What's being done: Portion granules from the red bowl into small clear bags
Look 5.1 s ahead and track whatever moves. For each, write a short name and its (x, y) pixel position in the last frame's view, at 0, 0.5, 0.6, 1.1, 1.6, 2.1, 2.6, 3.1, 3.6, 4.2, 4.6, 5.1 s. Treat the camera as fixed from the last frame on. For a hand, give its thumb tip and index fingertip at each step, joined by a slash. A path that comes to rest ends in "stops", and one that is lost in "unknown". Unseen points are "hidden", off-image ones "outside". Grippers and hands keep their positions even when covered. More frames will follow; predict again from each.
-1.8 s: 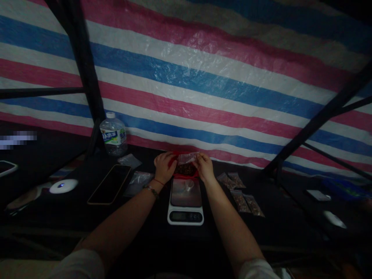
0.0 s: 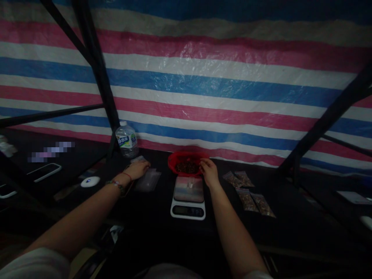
small clear zip bag: (232, 180) (232, 180) (232, 180) (228, 174) (229, 160) (189, 162) (185, 164) (188, 164) (188, 165) (189, 168) (189, 169) (190, 165)
left hand: (150, 167)/(151, 169) (161, 179)/(160, 170) (162, 180)/(161, 170) (164, 177)/(164, 167) (177, 165)/(180, 164) (188, 164)/(187, 167) (184, 163)/(186, 167) (189, 169)/(190, 171) (190, 172)/(192, 174) (188, 172)/(188, 175) (185, 167)/(184, 170) (182, 163)/(185, 164)
right hand: (201, 162)/(201, 160) (202, 162)/(201, 160) (202, 162)/(202, 160) (221, 171)/(224, 166) (225, 163)/(230, 154) (192, 169)/(189, 156) (187, 180)/(184, 176) (189, 169)/(188, 166) (191, 168)/(189, 169) (191, 172)/(190, 177) (192, 173)/(195, 178) (194, 169)/(195, 160)

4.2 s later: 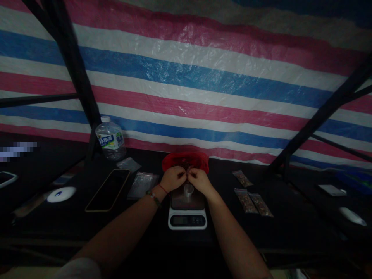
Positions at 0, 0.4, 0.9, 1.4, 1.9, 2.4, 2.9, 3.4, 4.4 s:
small clear zip bag: (187, 170) (186, 171) (188, 167) (188, 163) (191, 165) (193, 163) (193, 164) (191, 161) (157, 168)
left hand: (186, 175)/(185, 178) (182, 170)/(181, 173) (180, 166)/(183, 166) (179, 164)/(183, 163) (185, 175)/(186, 176) (186, 175)/(187, 179) (188, 175)/(189, 178) (187, 172)/(187, 162) (156, 159)/(156, 158)
right hand: (189, 175)/(188, 180) (190, 176)/(194, 181) (193, 172)/(193, 161) (193, 168)/(195, 163) (198, 163)/(195, 159) (195, 159)/(194, 158) (198, 160)/(194, 160) (198, 161)/(195, 160) (199, 168)/(195, 168)

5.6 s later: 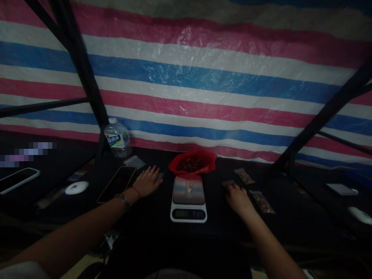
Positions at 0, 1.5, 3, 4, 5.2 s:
small clear zip bag: (231, 186) (187, 164) (186, 166) (186, 160) (185, 160)
left hand: (162, 181)/(159, 170) (188, 168)/(190, 169) (179, 161)/(181, 163) (176, 166)/(180, 154) (177, 166)/(179, 153)
right hand: (229, 195)/(226, 188) (188, 172)/(184, 165) (193, 169)/(191, 163) (191, 159)/(186, 154) (194, 157)/(191, 157)

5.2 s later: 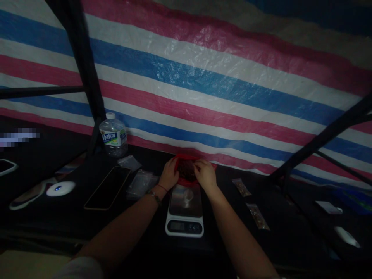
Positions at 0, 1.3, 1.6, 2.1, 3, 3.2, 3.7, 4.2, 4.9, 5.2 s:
small clear zip bag: (187, 168) (145, 180) (144, 186) (153, 183) (144, 187) stops
small clear zip bag: (258, 216) (258, 216) (258, 216) (250, 208) (187, 171) (186, 170) (189, 174) (190, 178) (189, 173) (191, 173)
left hand: (176, 172)/(179, 157) (150, 167)/(152, 170) (147, 173)/(150, 166) (156, 184)/(155, 173) (188, 165)/(186, 170) (186, 168)/(186, 171) (188, 176)/(189, 178) (188, 177)/(187, 181) (182, 173)/(183, 178) (182, 170)/(183, 174)
right hand: (196, 165)/(192, 164) (201, 175)/(200, 173) (213, 175)/(210, 172) (247, 209)/(252, 203) (190, 174)/(185, 169) (194, 174)/(189, 169) (188, 179)/(185, 174) (191, 177)/(189, 180) (196, 172)/(196, 164) (197, 174)/(195, 168)

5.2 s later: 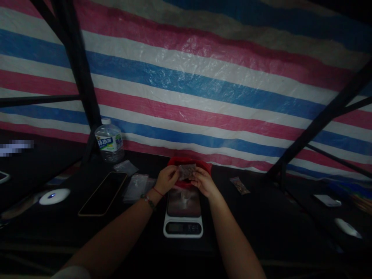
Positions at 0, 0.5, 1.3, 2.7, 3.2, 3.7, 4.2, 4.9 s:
small clear zip bag: (187, 172) (190, 168) (189, 169) (188, 173) (167, 166) (141, 187) (148, 187) (140, 188)
left hand: (178, 171)/(179, 175) (181, 173)/(184, 171) (182, 183)/(184, 185) (181, 173)/(182, 166) (161, 157)/(161, 153) (142, 178)/(145, 173) (153, 186)/(150, 175) unknown
right hand: (193, 173)/(191, 168) (197, 169)/(197, 167) (197, 164)/(195, 162) (194, 174)/(193, 173) (194, 175)/(191, 174) (196, 174)/(193, 173) (207, 171)/(204, 170) (236, 187)/(236, 181)

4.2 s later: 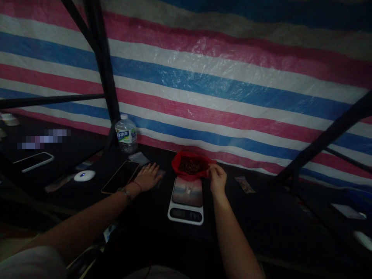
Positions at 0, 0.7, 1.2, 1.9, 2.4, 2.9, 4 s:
small clear zip bag: (157, 177) (149, 175) stops
small clear zip bag: (245, 184) (240, 182) (207, 159) (194, 164) (192, 163) (190, 167) (193, 167)
right hand: (211, 166)/(209, 165) (240, 185)/(241, 180) (205, 165)/(209, 153) (197, 172)/(196, 161) (200, 170)/(195, 163) (189, 173)/(187, 169) (193, 170)/(192, 169)

